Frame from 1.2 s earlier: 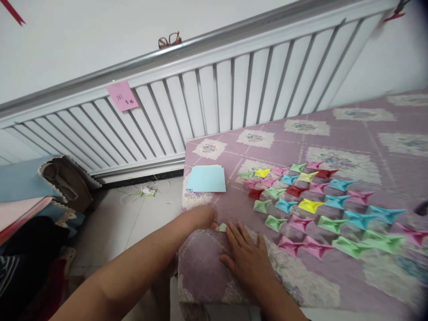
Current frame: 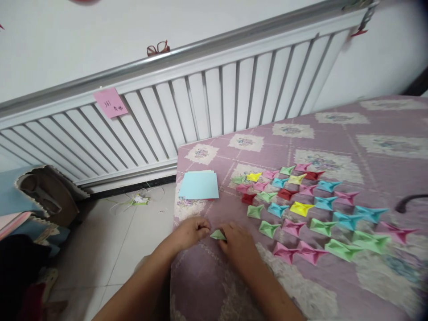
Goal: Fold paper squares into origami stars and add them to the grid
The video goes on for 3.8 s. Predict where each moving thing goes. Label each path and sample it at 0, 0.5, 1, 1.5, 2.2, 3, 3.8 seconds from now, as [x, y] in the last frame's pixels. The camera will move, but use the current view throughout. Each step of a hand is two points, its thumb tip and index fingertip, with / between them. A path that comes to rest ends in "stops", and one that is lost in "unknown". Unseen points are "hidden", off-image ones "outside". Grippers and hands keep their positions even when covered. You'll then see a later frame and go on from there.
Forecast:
light green origami star: [217, 235] [223, 224] [220, 225] [218, 218] stops
left hand: [206, 232]/[209, 234] [217, 220]/[219, 223] [216, 223]/[217, 226] [211, 215]/[213, 219] [208, 216]/[211, 216] [205, 217]/[208, 216] [210, 218]/[213, 216]
right hand: [222, 237]/[219, 231] [227, 229]/[223, 227] [224, 225]/[222, 228] [223, 218]/[224, 225] [223, 216]/[223, 222] [228, 213]/[229, 219] [229, 217]/[228, 215]

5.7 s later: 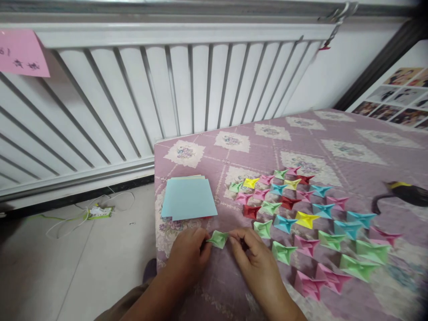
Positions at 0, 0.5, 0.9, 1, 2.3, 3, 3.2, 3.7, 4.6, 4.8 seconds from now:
light green origami star: [218, 239] [219, 241] [217, 241] [215, 242] [215, 242] [216, 242] [217, 243] [224, 243] [315, 257] [383, 278]
left hand: [206, 242]/[208, 244] [207, 245]/[208, 249] [207, 247]/[209, 250] [207, 246]/[209, 250] [202, 244]/[209, 246] [206, 245]/[209, 250] [205, 245]/[209, 251] [198, 230]/[198, 228] [239, 205]/[237, 206] [242, 207]/[238, 206]
right hand: [233, 237]/[229, 241] [231, 240]/[225, 235] [227, 243]/[220, 243] [226, 243]/[220, 244] [223, 239]/[220, 241] [222, 238]/[220, 242] [224, 240]/[221, 243] [231, 246]/[229, 251] [328, 266]/[320, 268] [404, 290]/[391, 291]

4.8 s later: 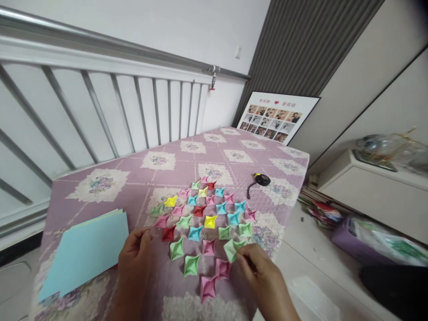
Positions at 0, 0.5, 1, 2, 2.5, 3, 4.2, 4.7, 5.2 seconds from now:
light green origami star: [233, 250] [265, 231] [263, 228] [262, 228] [262, 228] [265, 228] [262, 225] stops
left hand: [148, 232]/[149, 231] [153, 232]/[153, 231] [155, 232]/[155, 232] [154, 231]/[155, 231] [154, 231]/[155, 231] [156, 232]/[156, 232] stops
right hand: [240, 253]/[237, 256] [271, 230]/[270, 236] [270, 226]/[266, 230] unknown

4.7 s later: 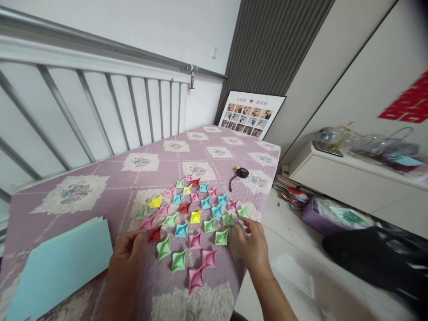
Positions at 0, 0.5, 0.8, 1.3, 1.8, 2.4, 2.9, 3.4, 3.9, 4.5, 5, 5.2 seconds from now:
right hand: [239, 225]/[241, 218] [243, 219]/[248, 214] [242, 218]/[245, 216] [241, 217]/[244, 215] [240, 218]/[241, 217] [241, 217]/[241, 216] [243, 217]/[243, 215] [242, 216]/[243, 213] [240, 218]/[247, 212] [249, 219]/[247, 214] stops

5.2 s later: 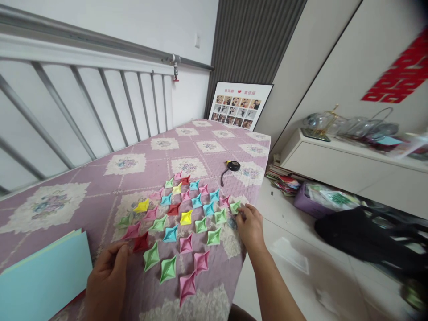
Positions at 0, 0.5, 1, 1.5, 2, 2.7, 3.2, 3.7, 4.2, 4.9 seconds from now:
right hand: [240, 214]/[237, 210] [240, 214]/[236, 211] [241, 214]/[236, 212] [235, 212]/[249, 201] [232, 212]/[245, 200] [236, 214]/[243, 200] [235, 215]/[243, 200] [234, 212]/[242, 200] [234, 211]/[245, 198] [194, 237]/[186, 230]

